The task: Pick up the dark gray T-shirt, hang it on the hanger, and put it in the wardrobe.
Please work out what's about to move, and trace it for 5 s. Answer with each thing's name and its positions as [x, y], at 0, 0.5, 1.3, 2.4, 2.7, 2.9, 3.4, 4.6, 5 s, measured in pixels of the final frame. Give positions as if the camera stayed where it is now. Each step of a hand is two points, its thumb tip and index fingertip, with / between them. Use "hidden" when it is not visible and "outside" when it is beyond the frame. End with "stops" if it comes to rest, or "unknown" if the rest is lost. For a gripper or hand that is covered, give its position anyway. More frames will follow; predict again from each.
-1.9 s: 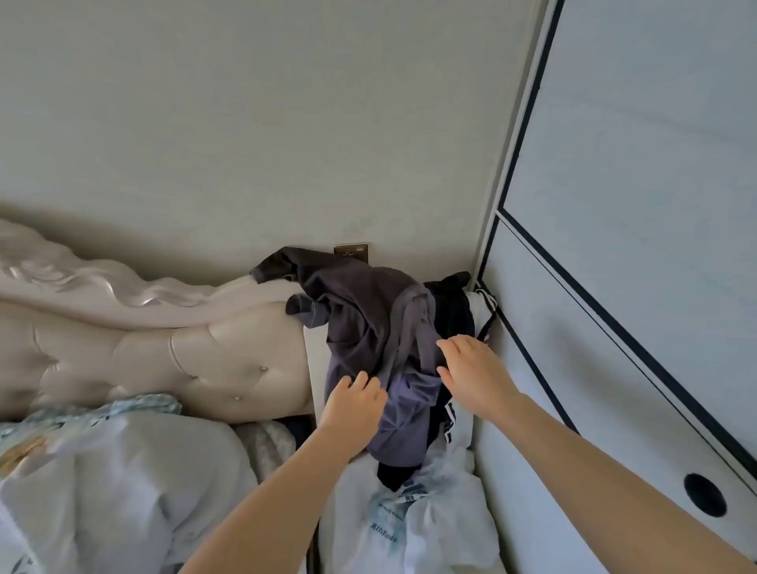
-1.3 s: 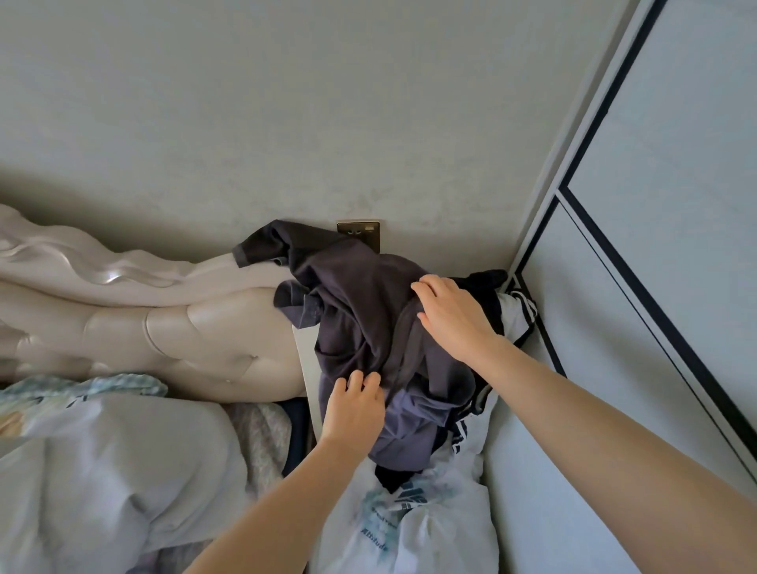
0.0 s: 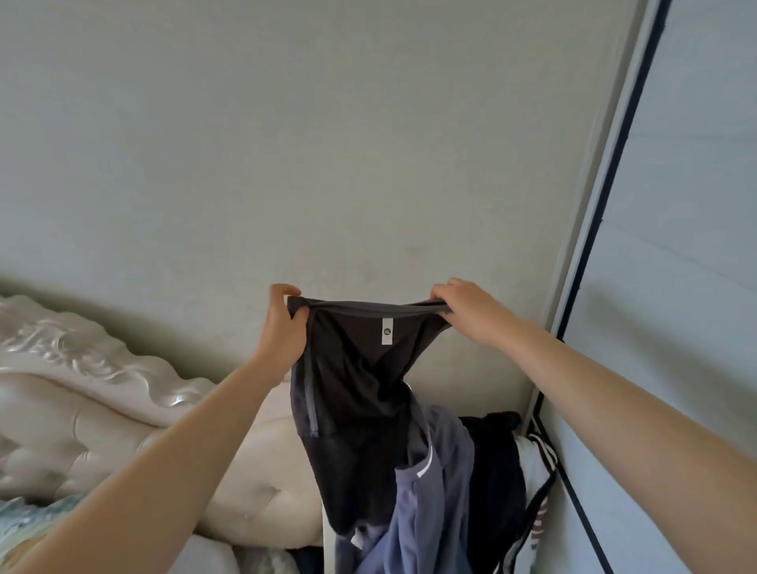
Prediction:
dark gray T-shirt: [355, 402] [355, 301] [330, 400] hidden hidden hidden hidden hidden hidden
left hand: [301, 302]/[300, 293] [317, 103]/[287, 84] outside unknown
right hand: [439, 310]/[433, 307] [496, 103]/[465, 99] outside unknown

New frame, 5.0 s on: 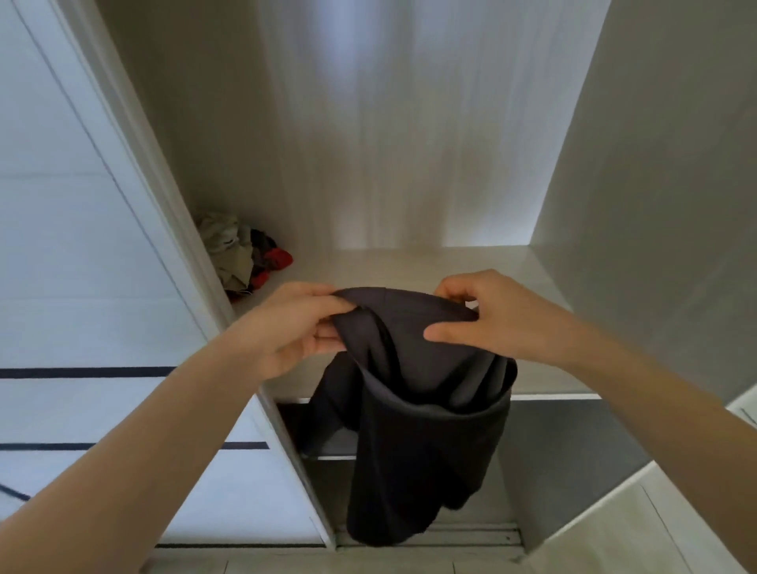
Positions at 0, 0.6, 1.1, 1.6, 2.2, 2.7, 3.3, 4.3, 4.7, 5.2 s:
dark gray T-shirt: [420, 426] [519, 379] [573, 343] [611, 245] [554, 113] outside outside outside outside [648, 41]
left hand: [353, 312]/[367, 309] [478, 211]/[454, 218] [467, 180]/[431, 196] [548, 26]/[487, 49] outside outside outside outside outside outside
right hand: [422, 331]/[433, 326] [568, 259]/[593, 280] [624, 209]/[630, 181] [719, 44]/outside outside unknown

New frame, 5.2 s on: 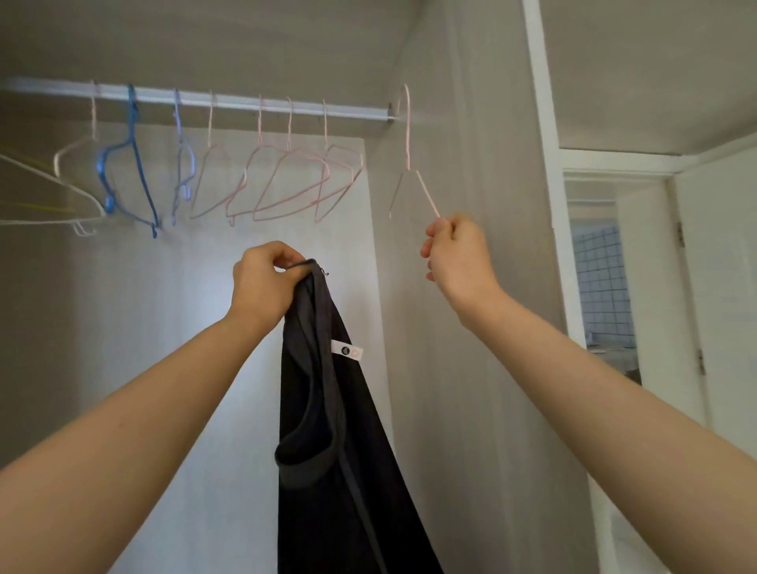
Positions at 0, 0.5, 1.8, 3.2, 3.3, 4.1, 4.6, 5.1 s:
dark gray T-shirt: [337, 450] outside outside outside outside outside [222, 468] [230, 421]
pink wire hanger: [414, 207] [395, 364] [180, 555] [163, 483] [139, 486] [173, 379] [205, 245] [230, 204]
left hand: [304, 261]/[305, 264] [270, 387]/[272, 395] [157, 492]/[156, 493] [130, 452]/[119, 463] [98, 458]/[95, 470] [118, 380]/[131, 365] [128, 235]/[137, 239] [100, 191]/[84, 230]
right hand: [446, 226]/[429, 233] [466, 393]/[449, 405] [291, 516]/[287, 559] outside outside [312, 368]/[320, 383] [338, 254]/[358, 265] [329, 212]/[333, 218]

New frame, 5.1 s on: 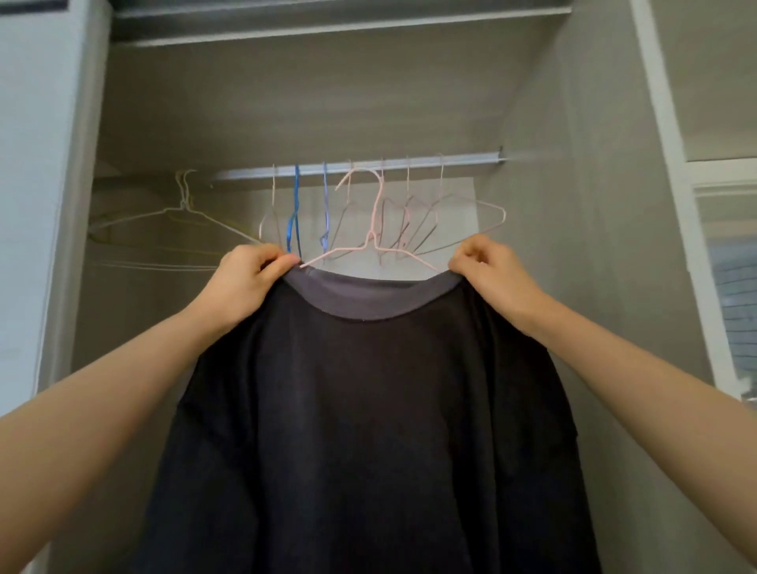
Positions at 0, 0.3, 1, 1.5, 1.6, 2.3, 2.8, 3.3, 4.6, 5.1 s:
dark gray T-shirt: [373, 432] [372, 436] [442, 424] [555, 430] [573, 428] [554, 371] [535, 354] [518, 314] [517, 392] [517, 392]
pink wire hanger: [371, 257] [347, 264] [409, 259] [514, 254] [525, 251] [533, 235] [515, 212] [495, 178] [478, 216] hidden
left hand: [294, 255]/[283, 281] [272, 261]/[261, 289] [367, 293]/[358, 309] [474, 283]/[479, 284] [487, 273]/[493, 287] [514, 244]/[496, 232] [503, 255]/[474, 229] [531, 292]/[503, 236] [492, 344]/[476, 307] [381, 455]/[379, 428]
right hand: [452, 262]/[456, 267] [452, 292]/[473, 323] [530, 265]/[506, 285] [642, 249]/[617, 271] [647, 244]/[624, 266] [608, 230]/[593, 254] [559, 219]/[545, 226] [519, 179]/[510, 188] [497, 285]/[504, 253] [435, 442]/[442, 407]

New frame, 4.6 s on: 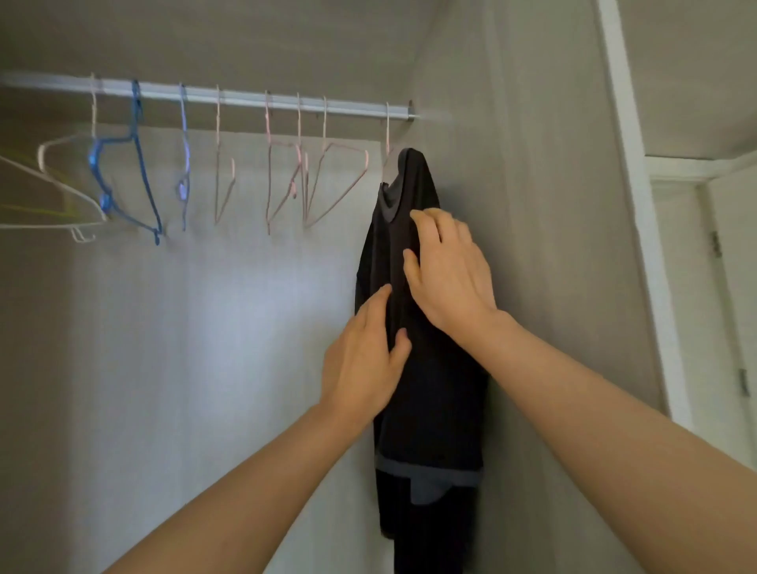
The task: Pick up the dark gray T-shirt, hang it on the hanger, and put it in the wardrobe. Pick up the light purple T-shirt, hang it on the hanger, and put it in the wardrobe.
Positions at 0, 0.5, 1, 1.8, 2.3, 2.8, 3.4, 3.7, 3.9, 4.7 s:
left hand: [403, 323]/[385, 278] [252, 492]/[251, 452] outside unknown
right hand: [410, 251]/[418, 212] [331, 463]/[341, 412] outside unknown

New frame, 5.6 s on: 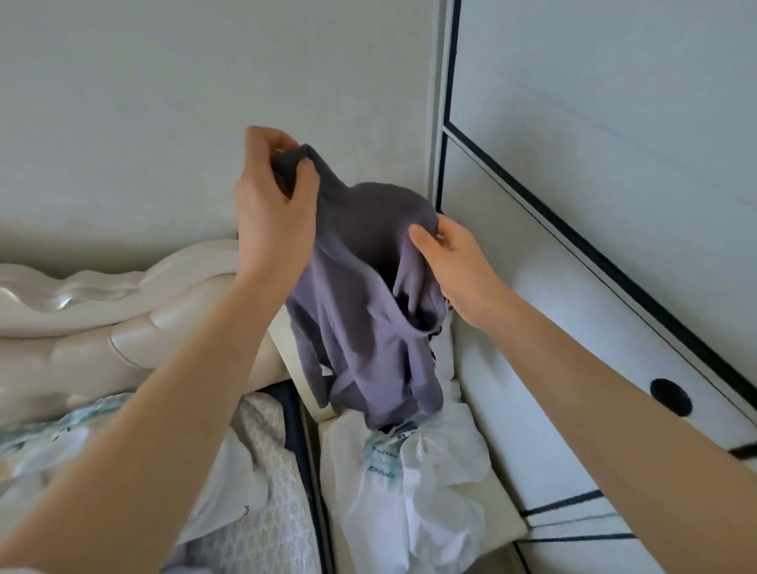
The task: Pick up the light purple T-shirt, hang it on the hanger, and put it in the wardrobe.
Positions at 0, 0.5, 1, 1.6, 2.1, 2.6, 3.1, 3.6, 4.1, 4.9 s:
light purple T-shirt: [367, 302] [440, 422] outside outside outside outside hidden hidden hidden hidden
left hand: [298, 162]/[292, 152] [413, 390]/[384, 385] outside outside unknown
right hand: [409, 228]/[405, 235] [520, 412]/[577, 486] outside unknown

